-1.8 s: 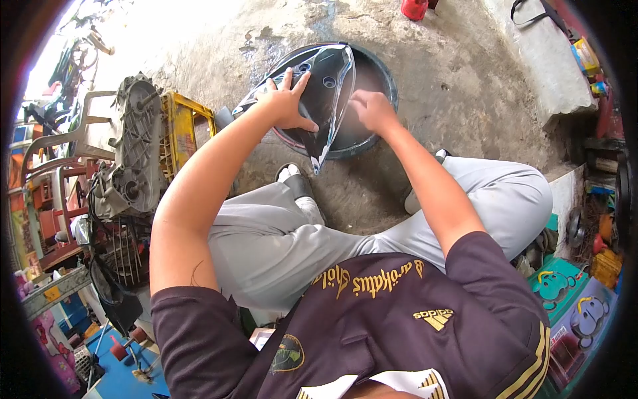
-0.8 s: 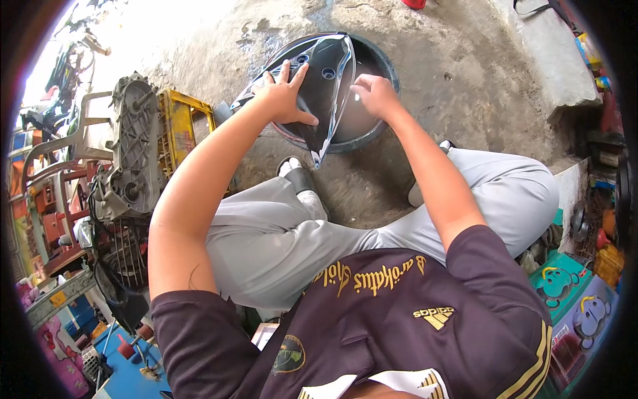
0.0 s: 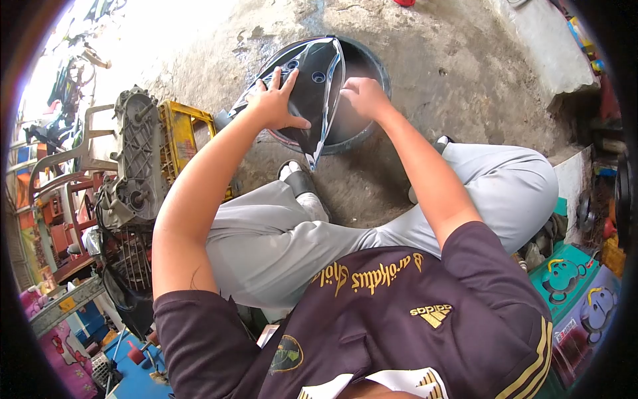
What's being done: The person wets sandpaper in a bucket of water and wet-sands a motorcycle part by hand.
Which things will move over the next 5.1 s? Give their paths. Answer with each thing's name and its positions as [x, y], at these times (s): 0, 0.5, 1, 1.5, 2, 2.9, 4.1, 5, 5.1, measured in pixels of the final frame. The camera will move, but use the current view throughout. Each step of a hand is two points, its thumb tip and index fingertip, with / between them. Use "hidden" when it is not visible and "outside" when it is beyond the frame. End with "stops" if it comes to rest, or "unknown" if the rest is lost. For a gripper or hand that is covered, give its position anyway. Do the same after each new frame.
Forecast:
black and chrome motorcycle fairing panel: [307, 91] [307, 91] [307, 90] [308, 90] [308, 90] [308, 91] [299, 102] [307, 84] [308, 84]
small piece of sandpaper: [342, 91] [342, 88] [343, 91] [343, 98] [339, 108] [342, 83] hidden [353, 58] [355, 57]
right hand: [341, 92]/[344, 92] [342, 89]/[346, 89] [341, 93]/[345, 92] [343, 98]/[345, 96] [342, 112]/[342, 110] [342, 81]/[347, 82] [361, 93]/[360, 99] [351, 53]/[349, 55] [352, 52]/[352, 55]

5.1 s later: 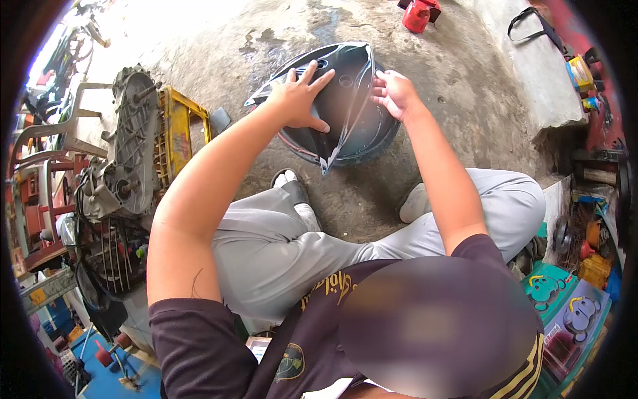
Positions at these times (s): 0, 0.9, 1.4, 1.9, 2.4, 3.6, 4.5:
small piece of sandpaper: [377, 76] [372, 101] [372, 96] [371, 99] [366, 102] [370, 102] [369, 98]
right hand: [375, 70]/[374, 73] [374, 104]/[373, 102] [372, 100]/[372, 98] [371, 102]/[372, 101] [368, 103]/[369, 102] [371, 102]/[371, 100] [369, 99]/[370, 96]

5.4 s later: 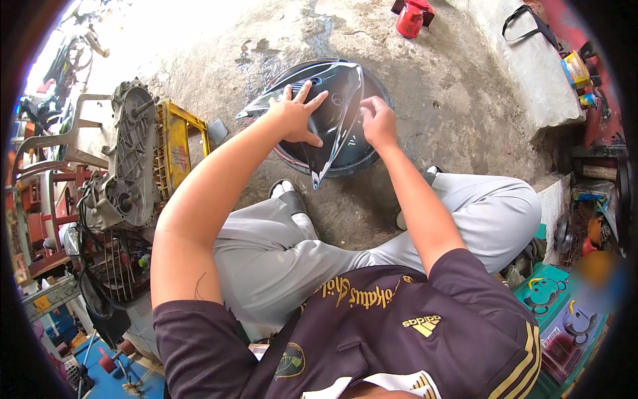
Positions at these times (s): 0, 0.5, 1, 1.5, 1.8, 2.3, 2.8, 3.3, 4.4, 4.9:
small piece of sandpaper: [361, 107] [365, 95] [370, 83] [375, 70] [360, 90] [357, 113] [361, 98] [360, 91] [363, 96] [361, 106]
left hand: [318, 146]/[326, 93] [318, 146]/[325, 93] [334, 88]/[336, 43] [335, 125]/[349, 75] [334, 124]/[345, 80] [329, 124]/[345, 80] [330, 124]/[347, 79] [331, 124]/[348, 80] [334, 124]/[349, 81] [337, 123]/[351, 80]
right hand: [364, 108]/[364, 104] [371, 80]/[370, 78] [379, 23]/[382, 19] [380, 72]/[379, 68] [367, 92]/[364, 87] [363, 117]/[361, 112] [365, 104]/[366, 100] [368, 93]/[364, 93] [372, 101]/[368, 98] [369, 111]/[367, 109]

